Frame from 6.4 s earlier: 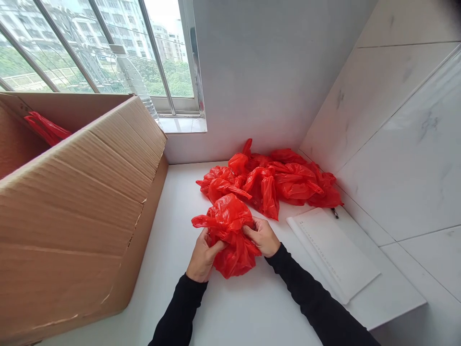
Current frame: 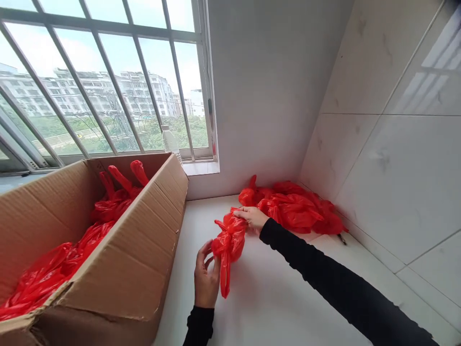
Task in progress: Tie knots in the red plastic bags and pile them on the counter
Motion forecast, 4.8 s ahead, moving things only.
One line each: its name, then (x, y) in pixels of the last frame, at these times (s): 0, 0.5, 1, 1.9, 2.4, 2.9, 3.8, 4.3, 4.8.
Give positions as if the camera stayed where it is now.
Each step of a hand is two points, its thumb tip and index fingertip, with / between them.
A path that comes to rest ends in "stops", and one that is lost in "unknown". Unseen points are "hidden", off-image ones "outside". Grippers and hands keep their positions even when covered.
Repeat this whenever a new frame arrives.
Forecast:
red plastic bag: (230, 240) (237, 272) (243, 278) (237, 293) (233, 299) (233, 309) (230, 317) (231, 308) (238, 304)
left hand: (221, 253)/(214, 243) (221, 266)/(220, 263) (233, 283)/(232, 279) (226, 295)/(213, 285) (225, 308)/(209, 288) (215, 288)/(215, 282) (218, 314)/(204, 286) (217, 306)/(206, 281) (220, 304)/(201, 276)
right hand: (234, 213)/(234, 217) (252, 267)/(249, 264) (265, 262)/(265, 265) (263, 286)/(258, 276) (265, 292)/(251, 283) (252, 280)/(242, 274) (242, 289)/(233, 275) (244, 275)/(239, 274) (261, 276)/(251, 271)

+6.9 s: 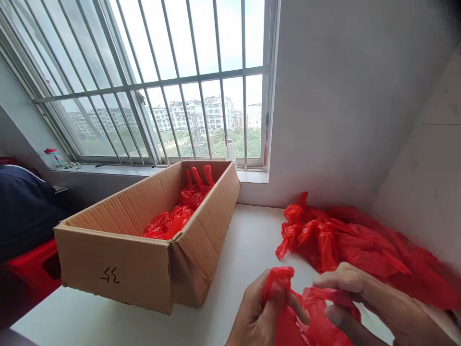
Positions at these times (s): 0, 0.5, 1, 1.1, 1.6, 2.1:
red plastic bag: (313, 315) (310, 283) (264, 330) (263, 327) (258, 324) (264, 322)
left hand: (281, 282)/(297, 306) (316, 281)/(321, 299) (269, 329)/(277, 331) (262, 335)/(275, 327) (254, 292)/(266, 266) (238, 314)/(238, 282)

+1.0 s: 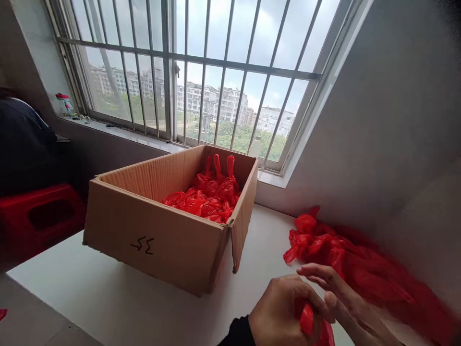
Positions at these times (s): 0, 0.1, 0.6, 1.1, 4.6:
red plastic bag: (317, 327) (313, 323) (305, 320) (294, 318) hidden
left hand: (328, 327)/(336, 330) (315, 332)/(332, 326) (294, 287)/(312, 265) (262, 305)/(265, 274) unknown
right hand: (327, 296)/(306, 279) (322, 283)/(296, 275) (315, 276)/(308, 279) (330, 290)/(328, 297) (377, 225)/(382, 225)

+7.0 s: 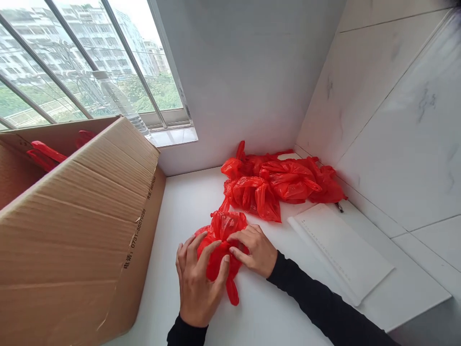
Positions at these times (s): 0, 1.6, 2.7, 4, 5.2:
red plastic bag: (222, 246) (219, 281) (219, 292) (220, 282) outside
left hand: (221, 254)/(220, 243) (189, 294)/(186, 280) (195, 302)/(186, 310) (172, 308)/(181, 288) unknown
right hand: (233, 250)/(229, 244) (236, 281)/(241, 274) (238, 293)/(225, 289) (261, 249)/(260, 252) (190, 306)/(182, 291)

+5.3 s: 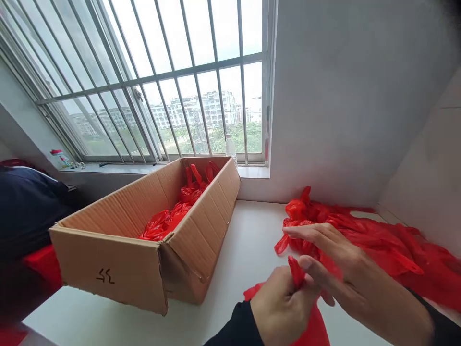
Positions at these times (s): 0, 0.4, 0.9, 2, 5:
red plastic bag: (306, 322) (288, 328) (294, 325) (284, 314) hidden
right hand: (301, 262)/(288, 249) (310, 276)/(308, 281) (283, 269)/(274, 276) (298, 300)/(307, 305) (313, 303)/(303, 302)

